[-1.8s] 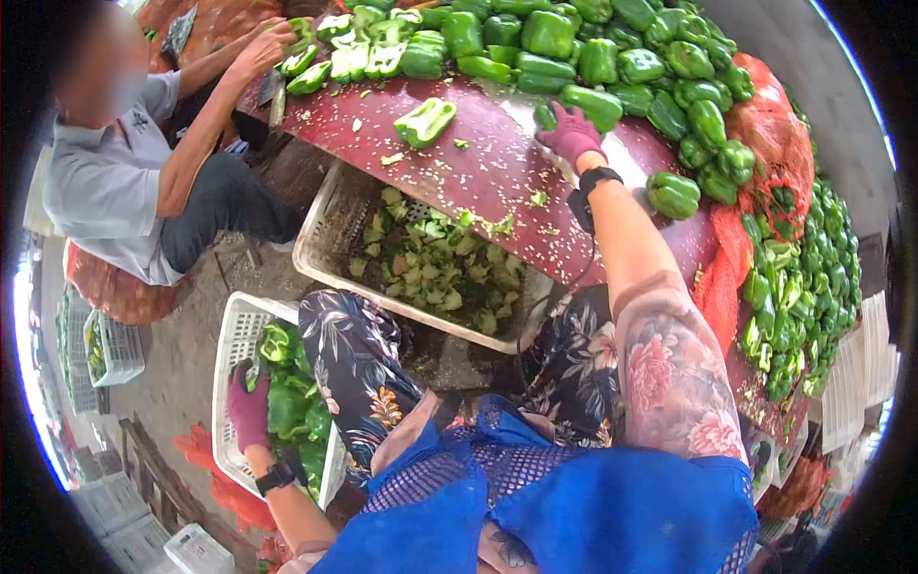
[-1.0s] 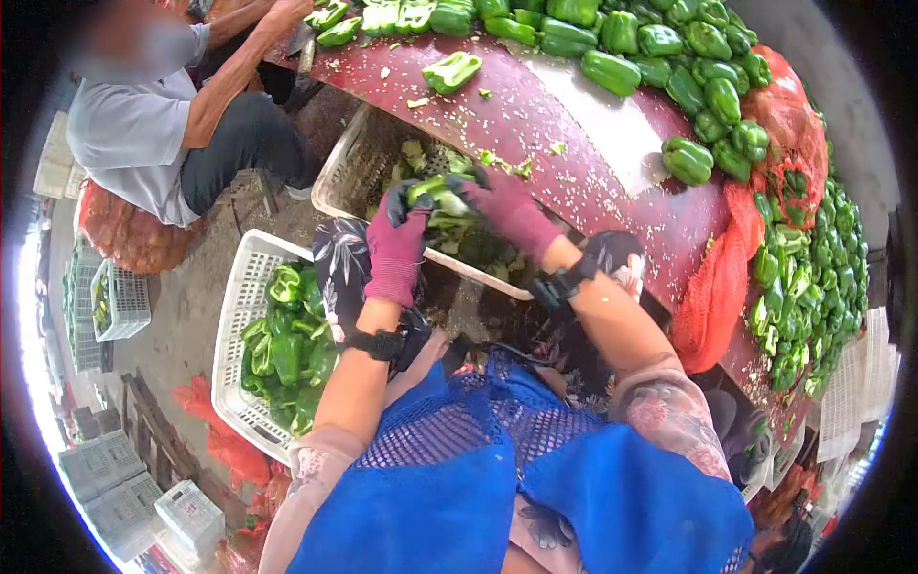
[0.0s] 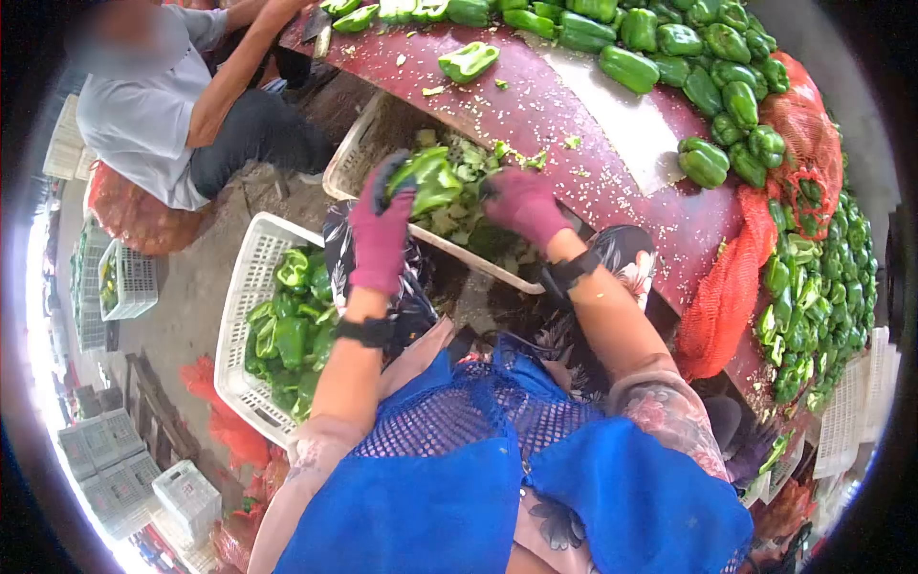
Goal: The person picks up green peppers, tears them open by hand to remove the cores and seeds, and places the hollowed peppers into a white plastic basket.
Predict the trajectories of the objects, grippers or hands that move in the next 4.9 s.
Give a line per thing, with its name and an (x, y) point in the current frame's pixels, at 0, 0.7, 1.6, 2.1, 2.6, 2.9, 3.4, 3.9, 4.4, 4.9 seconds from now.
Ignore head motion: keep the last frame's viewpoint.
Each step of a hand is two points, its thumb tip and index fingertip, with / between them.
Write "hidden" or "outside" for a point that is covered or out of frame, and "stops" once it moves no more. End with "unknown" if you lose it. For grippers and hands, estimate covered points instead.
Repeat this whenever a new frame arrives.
green pepper half: (427, 178) (312, 267) hidden hidden hidden hidden hidden hidden hidden hidden
green pepper half: (468, 62) (456, 65) (463, 216) (267, 289) hidden hidden hidden hidden hidden hidden
green pepper half: (528, 23) (528, 23) (528, 23) (528, 23) (498, 53) (422, 113) (479, 147) (489, 142) (362, 163) hidden
left hand: (411, 186)/(403, 156) (313, 279)/(296, 260) (459, 212)/(442, 189) (272, 296)/(258, 282) (318, 173)/(308, 154) (397, 105)/(414, 102) (496, 174)/(485, 135) (482, 169)/(455, 134) (359, 182)/(334, 157) (315, 349)/(266, 332)
right hand: (486, 204)/(491, 183) (441, 81)/(462, 66) (498, 209)/(501, 179) (525, 47)/(545, 16) (503, 71)/(513, 53) (467, 132)/(454, 90) (484, 146)/(498, 133) (500, 133)/(498, 122) (484, 196)/(477, 173) (485, 203)/(480, 167)

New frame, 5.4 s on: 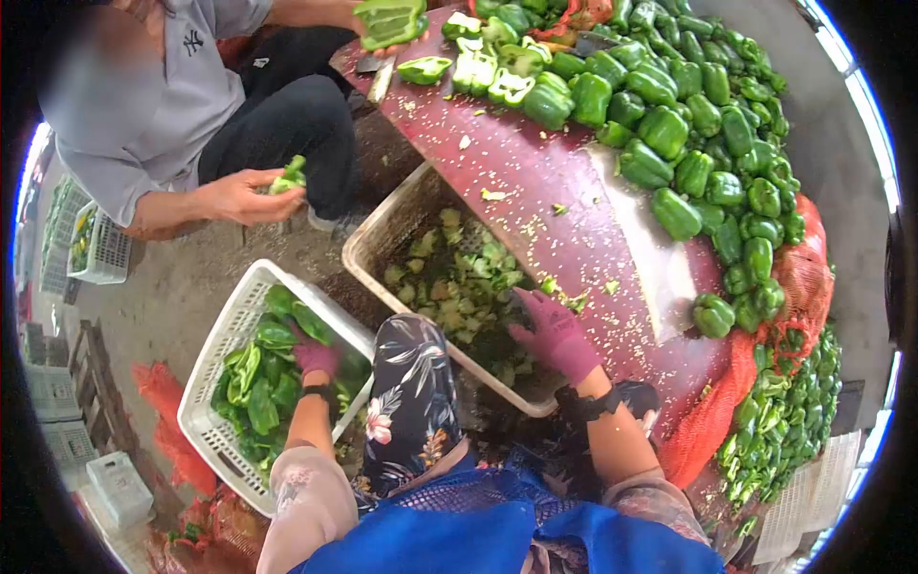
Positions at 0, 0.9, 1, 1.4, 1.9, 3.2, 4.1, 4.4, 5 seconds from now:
green pepper half: (511, 88) (511, 88) (509, 91) (536, 132) (626, 291) stops
green pepper half: (475, 73) (487, 63) (488, 62) (516, 99) (596, 262) stops
green pepper half: (614, 135) (614, 135) (614, 135) (614, 135) (614, 135) hidden (509, 276) (527, 288) (507, 282)
round green pepper: (548, 105) (548, 105) (548, 105) (574, 137) (624, 189) stops
left hand: (340, 341)/(287, 318) (539, 72)/(507, 49) (514, 75)/(486, 55) (529, 137)/(524, 105) (582, 79)/(573, 42) (628, 145)/(621, 132) (539, 291)/(525, 265) (594, 341)/(588, 308) (573, 336)/(557, 305)
right hand: (511, 328)/(518, 287) (609, 297)/(631, 264) (618, 298)/(639, 262) (631, 295)/(653, 250) (627, 303)/(650, 265) (619, 302)/(630, 278) (573, 317)/(555, 293) (547, 315)/(539, 291) (554, 315)/(555, 293)

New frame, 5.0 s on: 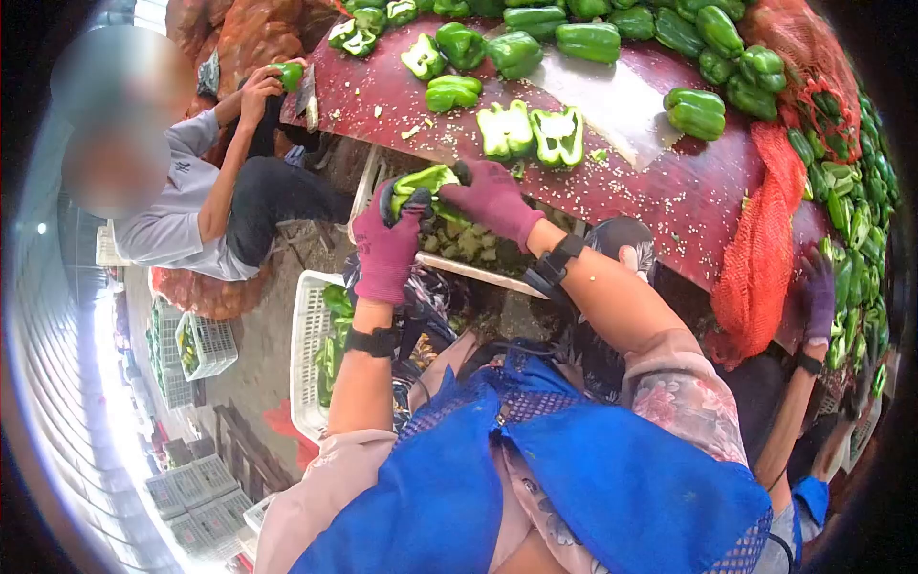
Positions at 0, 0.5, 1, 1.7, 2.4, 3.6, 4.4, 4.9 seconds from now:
green pepper half: (556, 136) (556, 136) (556, 136) (556, 136) (553, 135) (416, 209) hidden hidden
green pepper half: (422, 188) (352, 210) hidden hidden hidden hidden hidden hidden
left hand: (423, 196)/(405, 181) (344, 213)/(326, 206) (415, 258)/(370, 202) (402, 221)/(405, 187) (490, 194)/(463, 150) (396, 220)/(388, 194) (323, 278)/(298, 256) (491, 145)/(486, 135)
right hand: (441, 190)/(455, 173) (453, 167)/(452, 165) (432, 210)/(442, 197) (467, 239)/(473, 215) (565, 138)/(566, 99) (452, 176)/(448, 166) (500, 141)/(507, 109) (511, 168)/(524, 118)

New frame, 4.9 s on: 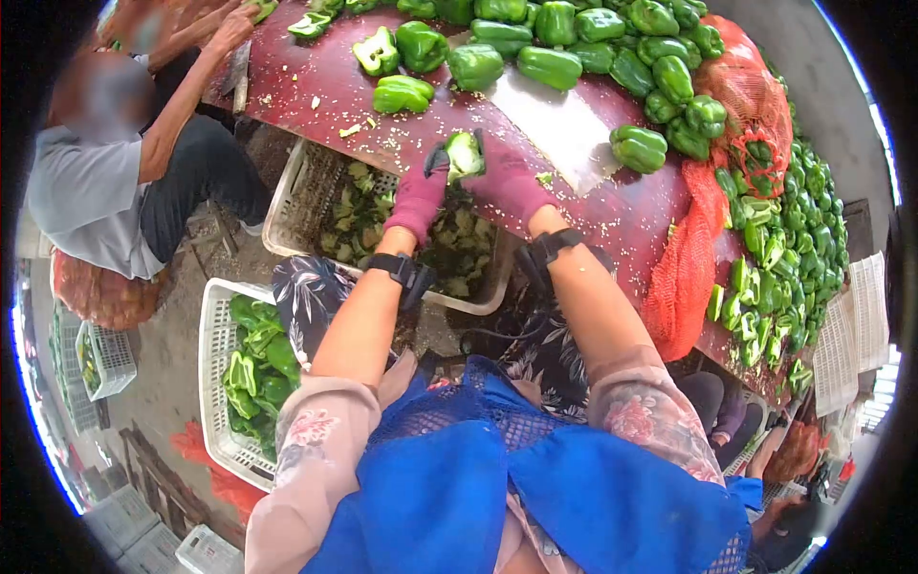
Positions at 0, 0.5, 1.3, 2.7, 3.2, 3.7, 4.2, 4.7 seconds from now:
green pepper half: (463, 155) (465, 153) (451, 157) (351, 191) hidden hidden hidden hidden
green pepper half: (403, 95) (403, 95) (403, 95) (403, 95) (403, 95) (416, 91) (364, 100) (378, 173)
left hand: (445, 156)/(437, 144) (444, 167)/(437, 157) (437, 171)/(426, 153) (338, 218)/(325, 185) (211, 299)/(199, 290) (440, 112)/(409, 62) (351, 76)/(383, 71) (381, 172)/(400, 151)
right hand: (463, 182)/(481, 133) (456, 165)/(479, 146) (447, 164)/(474, 143) (359, 236)/(367, 206) (404, 226)/(411, 208) (484, 114)/(489, 100) (456, 124)/(449, 124) (399, 205)/(421, 149)

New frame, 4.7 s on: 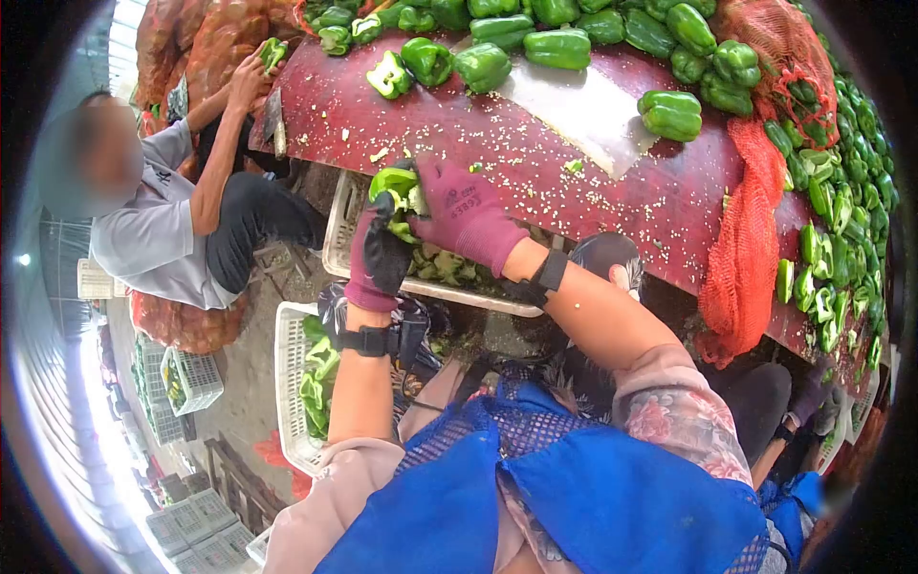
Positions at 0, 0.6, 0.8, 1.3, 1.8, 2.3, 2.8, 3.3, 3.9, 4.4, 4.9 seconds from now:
green pepper half: (397, 194) (382, 209) (340, 223) hidden hidden hidden hidden hidden hidden hidden hidden
green pepper half: (389, 75) (389, 75) (389, 75) (389, 75) (390, 64) (421, 148) (382, 262) (398, 264) (363, 257) (371, 265) (295, 370)
left hand: (381, 198)/(400, 173) (354, 218)/(371, 186) (317, 239)/(328, 203) (325, 300)/(321, 283) (410, 76)/(372, 58) (390, 179)/(421, 143) (403, 274)/(368, 239) (424, 278)/(388, 239) (350, 280)/(343, 239) (371, 280)/(348, 244) (314, 374)/(274, 368)
right hand: (411, 223)/(424, 166) (422, 167)/(411, 170) (415, 228)/(419, 217) (426, 235)/(431, 204) (440, 200)/(445, 160) (433, 147)/(430, 145) (392, 253)/(383, 231) (402, 252)/(393, 229) (418, 215)/(401, 221) (439, 227)/(430, 205) (423, 232)/(421, 211)

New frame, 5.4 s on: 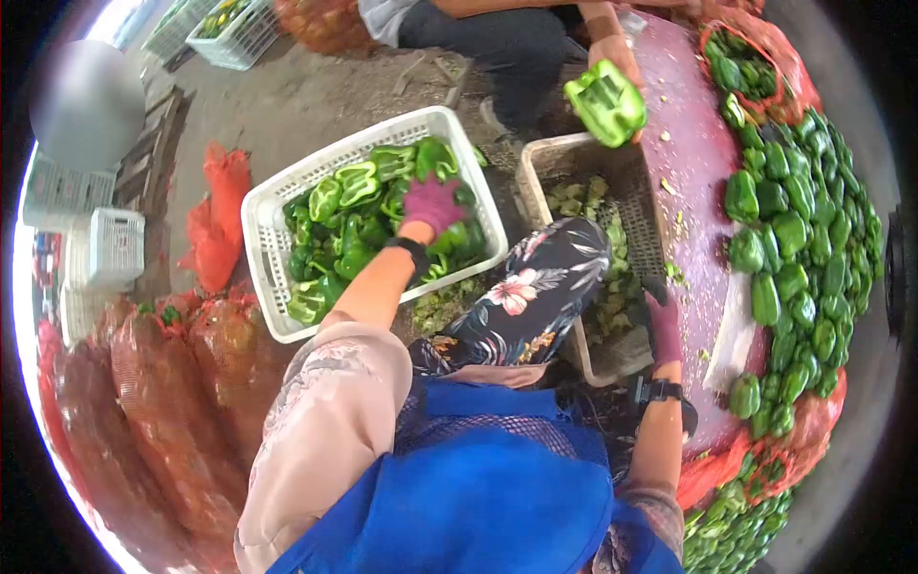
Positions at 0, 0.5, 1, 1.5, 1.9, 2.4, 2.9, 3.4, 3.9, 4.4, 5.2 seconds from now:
round green pepper: (746, 251) (746, 251) (746, 251) (746, 251) (746, 251) (746, 251) (746, 251) (746, 251) (746, 251) (741, 253) (778, 303)
left hand: (466, 213)/(454, 179) (443, 242)/(437, 210) (382, 194)/(367, 176) (358, 197)/(351, 191) (427, 150)/(411, 141) (463, 132)/(455, 112) (504, 148)/(493, 141) (502, 143)/(491, 141) (387, 172)/(400, 142) (559, 162)/(566, 136) (673, 351)/(709, 336)
right hand: (647, 293)/(649, 281) (636, 296)/(637, 284) (639, 300)/(639, 289) (635, 296)/(636, 282) (636, 306)/(648, 293) (644, 291)/(655, 270) (675, 299)/(689, 270) (669, 285)/(679, 260) (735, 275)/(769, 267) (731, 257)/(758, 243) (753, 393)/(767, 414)

